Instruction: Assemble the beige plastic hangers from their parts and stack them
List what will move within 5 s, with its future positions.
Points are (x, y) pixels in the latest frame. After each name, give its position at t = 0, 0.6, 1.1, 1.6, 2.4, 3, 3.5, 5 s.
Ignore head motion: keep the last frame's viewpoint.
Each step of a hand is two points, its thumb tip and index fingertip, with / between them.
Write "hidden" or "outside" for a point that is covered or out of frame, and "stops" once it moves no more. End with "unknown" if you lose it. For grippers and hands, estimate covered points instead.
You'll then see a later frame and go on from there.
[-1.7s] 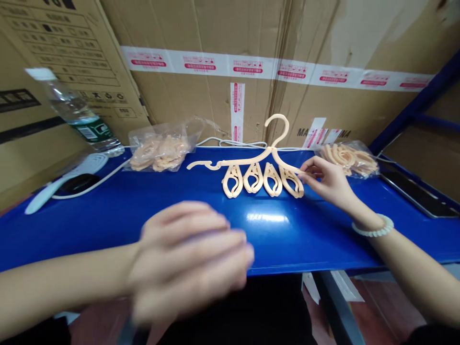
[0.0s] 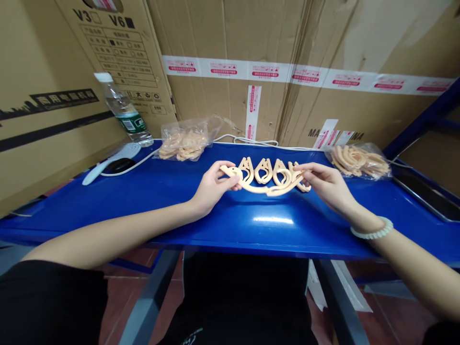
beige folding hanger: (245, 171) (245, 171) (245, 171) (245, 171) (245, 171) (234, 166) (230, 150) hidden
beige folding hanger: (264, 172) (264, 172) (264, 172) (264, 172) (264, 172) (253, 162) (245, 150) (246, 153)
beige folding hanger: (281, 173) (281, 173) (281, 173) (281, 173) (281, 173) (269, 169) (258, 155) (259, 156)
beige folding hanger: (300, 178) (300, 178) (300, 178) (300, 178) (300, 178) (285, 171) (272, 154) (275, 157)
beige folding hanger: (266, 189) (262, 185) (263, 186) (318, 173) (321, 182) (303, 171) (288, 155) hidden
clear plastic bag: (194, 132) (194, 132) (194, 132) (194, 132) (194, 132) (194, 132) (194, 132) (264, 145)
left hand: (242, 177)/(236, 170) (249, 189)/(242, 172) (254, 206)/(262, 184) (248, 203)/(256, 195) (250, 210)/(261, 201) (263, 194)/(259, 168) (248, 169)/(250, 156) (247, 174)/(248, 182)
right hand: (299, 172)/(294, 166) (268, 189)/(271, 184) (269, 193)/(265, 189) (315, 168)/(312, 157) (323, 184)/(313, 173) (280, 193)/(276, 172) (264, 170)/(262, 156) (291, 158)/(295, 134)

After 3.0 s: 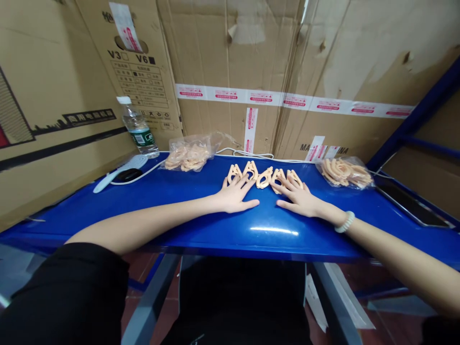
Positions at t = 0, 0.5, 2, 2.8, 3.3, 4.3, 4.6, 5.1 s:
beige folding hanger: (234, 175) (230, 162) hidden (229, 163) stops
beige folding hanger: (250, 172) (243, 161) stops
beige folding hanger: (264, 178) (255, 166) stops
beige folding hanger: (278, 180) (267, 165) stops
beige folding hanger: (294, 180) (281, 166) hidden (282, 166) (282, 166) (295, 182) (321, 190) (278, 231)
clear plastic bag: (198, 146) (198, 146) (260, 158) (263, 187) (259, 185) (266, 194) (271, 200) (263, 200)
left hand: (260, 201)/(255, 178) (245, 178)/(247, 167) (245, 182)/(246, 189) (246, 185)/(249, 176) (233, 175)/(240, 177) (253, 215)/(263, 217) (251, 228)/(267, 231) (254, 234)/(261, 229)
right hand: (275, 201)/(271, 181) (260, 180)/(259, 167) (283, 168)/(286, 148) (275, 183)/(267, 173) (284, 178)/(273, 178) (307, 184)/(302, 185) (341, 193)/(332, 187) (292, 254)/(278, 243)

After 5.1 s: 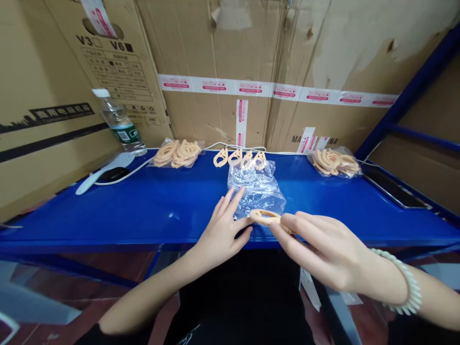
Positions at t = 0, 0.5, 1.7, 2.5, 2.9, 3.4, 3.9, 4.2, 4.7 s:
beige folding hanger: (247, 160) (247, 160) (247, 160) (247, 160) (247, 160) (251, 166) (260, 165) (266, 164) (275, 164)
beige folding hanger: (259, 161) (259, 161) hidden (249, 198) (237, 187) stops
beige folding hanger: (268, 218) (266, 180) (264, 186) stops
clear plastic bag: (256, 192) (252, 190) (258, 198) (255, 198) (256, 201) stops
left hand: (248, 226)/(256, 221) (248, 226)/(259, 218) (247, 241)/(252, 227) (248, 247)/(259, 232) stops
right hand: (283, 241)/(270, 232) (265, 199)/(264, 202) unknown

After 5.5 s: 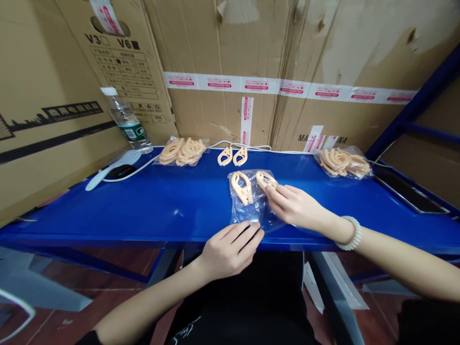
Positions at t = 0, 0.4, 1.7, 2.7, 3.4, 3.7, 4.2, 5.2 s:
beige folding hanger: (226, 155) (226, 155) (226, 155) (226, 157) (275, 197) (267, 204) (261, 184) (270, 217)
beige folding hanger: (241, 155) (241, 155) (265, 202) (258, 183) (258, 183) hidden hidden hidden
beige folding hanger: (241, 188) (241, 188) (241, 188) (241, 188) (241, 188) (241, 188) (241, 188) (242, 214)
clear plastic bag: (257, 200) (260, 201) (254, 197) (260, 199) (260, 201) (257, 203) (258, 198) (260, 218)
left hand: (253, 246)/(263, 232) (253, 247)/(264, 232) (255, 247)/(262, 233) (254, 246)/(263, 232) (253, 247)/(264, 232) (252, 247)/(264, 232) (243, 248)/(261, 234) (231, 225)/(237, 222)
right hand: (272, 202)/(268, 203) (257, 162)/(246, 158) (269, 228)/(270, 227) (235, 156)/(222, 154) (290, 199)/(284, 193) (273, 218)/(274, 223) (287, 205)/(270, 202) (295, 224)/(297, 209)

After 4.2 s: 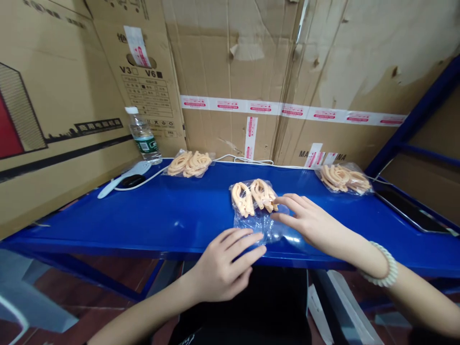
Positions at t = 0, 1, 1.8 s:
beige folding hanger: (263, 196) (272, 230) (272, 229)
beige folding hanger: (242, 198) (245, 226) (245, 227)
clear plastic bag: (260, 211) (262, 230) (260, 230)
left hand: (245, 261)/(263, 247) (234, 237)/(240, 234) (228, 250)/(232, 254)
right hand: (288, 218)/(272, 215) (296, 238)/(298, 222) (302, 250)/(288, 245)

